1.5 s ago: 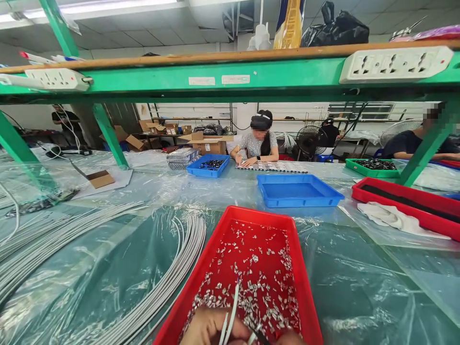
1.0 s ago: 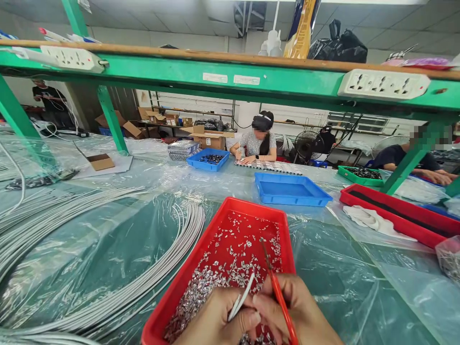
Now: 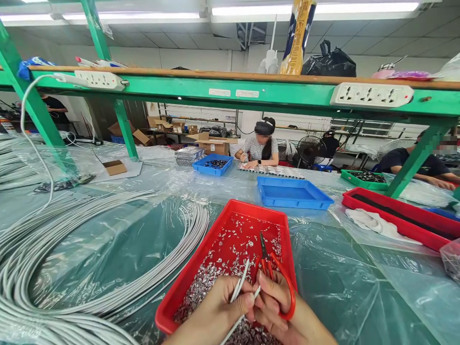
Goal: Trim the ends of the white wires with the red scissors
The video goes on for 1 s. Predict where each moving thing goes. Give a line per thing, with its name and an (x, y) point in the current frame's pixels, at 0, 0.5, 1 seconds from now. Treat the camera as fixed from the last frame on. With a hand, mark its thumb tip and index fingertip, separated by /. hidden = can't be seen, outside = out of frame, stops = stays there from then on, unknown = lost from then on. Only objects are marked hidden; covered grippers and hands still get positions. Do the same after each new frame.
left hand: (259, 297)/(257, 311) (258, 301)/(249, 308) (262, 302)/(248, 305)
right hand: (261, 271)/(274, 312) (256, 275)/(264, 307) (260, 276)/(257, 289)

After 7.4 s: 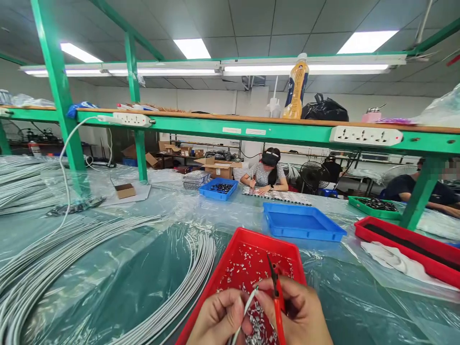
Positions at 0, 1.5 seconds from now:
right hand: (251, 298)/(256, 295) (255, 307)/(271, 310)

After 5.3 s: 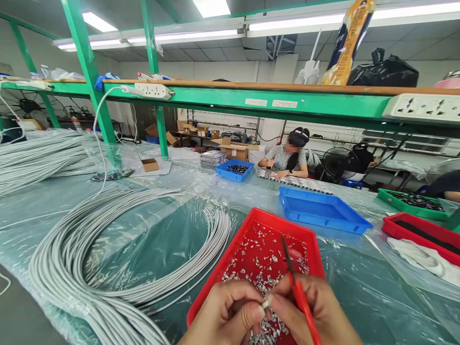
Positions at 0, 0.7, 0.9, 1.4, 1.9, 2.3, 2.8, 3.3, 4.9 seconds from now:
red scissors: (298, 290) (293, 288) (294, 282) (303, 285) (311, 256) (312, 257) (349, 253) (340, 247) hidden
thin bunch of white wires: (262, 307) (267, 311) (267, 292) (270, 293) (274, 304) (257, 318) hidden hidden hidden
left hand: (266, 300)/(267, 317) (273, 306)/(277, 337) (272, 287)/(276, 317) (280, 298)/(269, 306) (281, 308)/(269, 315) (269, 297)/(270, 315) unknown
right hand: (265, 306)/(273, 313) (265, 286)/(272, 303) (267, 271)/(276, 293) (274, 268)/(279, 291) (296, 261)/(300, 254) (295, 269)/(297, 253) (329, 247)/(321, 237) (326, 241)/(317, 234) unknown

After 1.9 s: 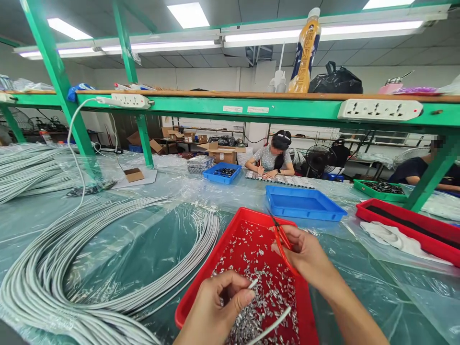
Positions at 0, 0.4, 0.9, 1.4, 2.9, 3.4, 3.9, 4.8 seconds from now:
red scissors: (282, 241) (280, 241) (307, 233) (304, 231) hidden hidden (304, 238) (290, 228)
thin bunch of white wires: (251, 287) (233, 299) hidden hidden hidden hidden hidden hidden
left hand: (256, 288)/(248, 297) (243, 279)/(247, 296) unknown
right hand: (269, 247)/(273, 242) (265, 253)/(269, 240) (291, 231)/(288, 224) (292, 227)/(289, 223) unknown

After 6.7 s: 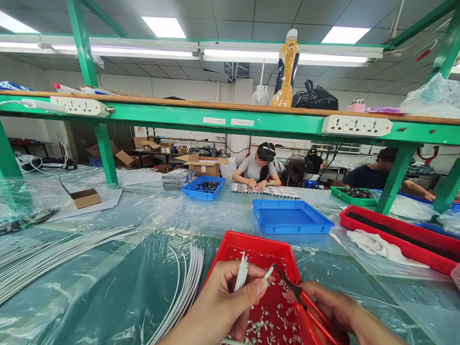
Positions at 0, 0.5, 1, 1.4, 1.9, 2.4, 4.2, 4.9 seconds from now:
red scissors: hidden hidden (330, 304) (316, 292) (320, 288) hidden (338, 296) (311, 290)
thick bunch of white wires: (241, 276) (245, 277) (252, 289) (254, 295) (258, 294) (254, 292) (260, 304) (248, 289)
left hand: (267, 275)/(265, 284) (274, 284)/(257, 291) (272, 295)/(270, 314) (284, 296)/(275, 308) (286, 300)/(278, 307) (283, 300)/(267, 310) (284, 308)/(261, 314) (277, 291)/(268, 299)

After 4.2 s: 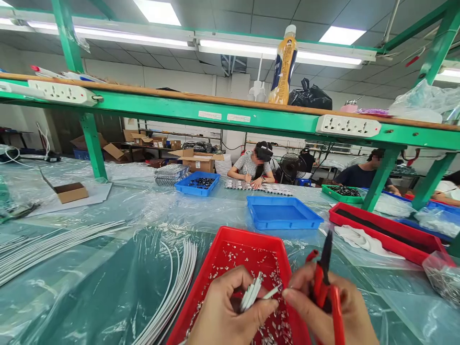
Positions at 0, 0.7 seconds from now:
red scissors: (324, 284) (300, 280)
thick bunch of white wires: (252, 294) (240, 281)
left hand: (274, 297)/(253, 303) (268, 282)/(259, 289)
right hand: (276, 291)/(287, 299) (277, 283)/(275, 284)

